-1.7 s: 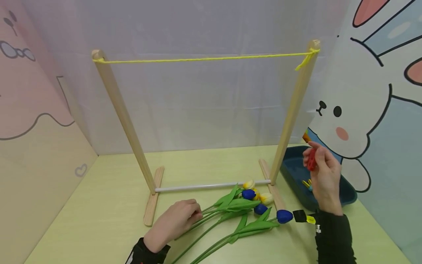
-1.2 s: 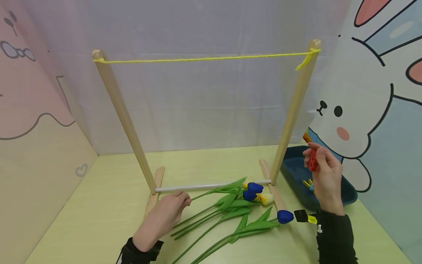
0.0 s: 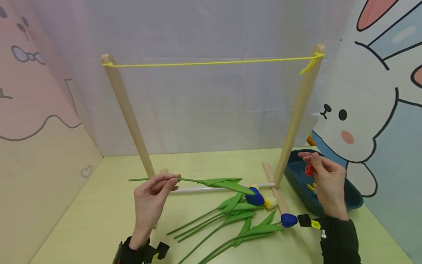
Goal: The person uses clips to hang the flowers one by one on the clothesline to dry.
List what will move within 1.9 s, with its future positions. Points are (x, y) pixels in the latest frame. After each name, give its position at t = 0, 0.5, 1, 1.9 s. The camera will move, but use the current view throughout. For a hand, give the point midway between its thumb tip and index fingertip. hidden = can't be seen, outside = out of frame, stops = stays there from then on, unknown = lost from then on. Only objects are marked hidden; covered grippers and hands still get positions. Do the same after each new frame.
blue tulip: (196, 181) (183, 179) (166, 160) hidden
red clothespin: (309, 168) (303, 163) (289, 155) hidden
left hand: (174, 180) (161, 173) (158, 151) unknown
right hand: (307, 157) (305, 153) (294, 152) unknown

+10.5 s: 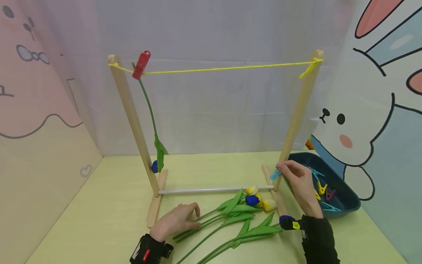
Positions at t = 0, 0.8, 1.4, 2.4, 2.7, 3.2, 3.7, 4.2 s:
blue tulip: (219, 216) (219, 216) (214, 210) (198, 172) (193, 172) (177, 180) (170, 169) (171, 144)
light blue clothespin: (277, 174) (275, 174) (277, 173) (280, 172) (280, 172) (279, 172) (270, 170) (255, 153)
left hand: (200, 223) (201, 228) (199, 216) (174, 178) (169, 175) (163, 174) (156, 159) (166, 130)
right hand: (277, 166) (277, 166) (279, 164) (282, 164) (282, 164) (281, 164) (274, 161) (260, 149)

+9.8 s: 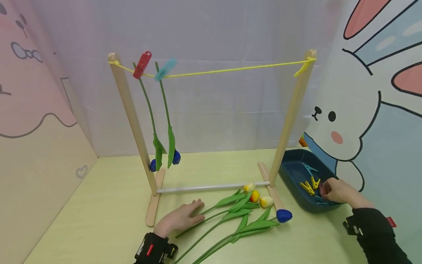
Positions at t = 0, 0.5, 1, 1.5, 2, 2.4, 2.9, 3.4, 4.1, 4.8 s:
blue tulip: (237, 232) (237, 232) (237, 232) (237, 232) (237, 232) (237, 232) (237, 232) (237, 232) (237, 232) (233, 225)
light blue clothespin: (322, 201) (322, 201) (318, 196) (311, 170) (298, 170) (302, 168) (306, 166) (312, 165) stops
left hand: (203, 210) (203, 210) (204, 211) (204, 211) (204, 212) (206, 211) (221, 222) (226, 240) (224, 242) (219, 233)

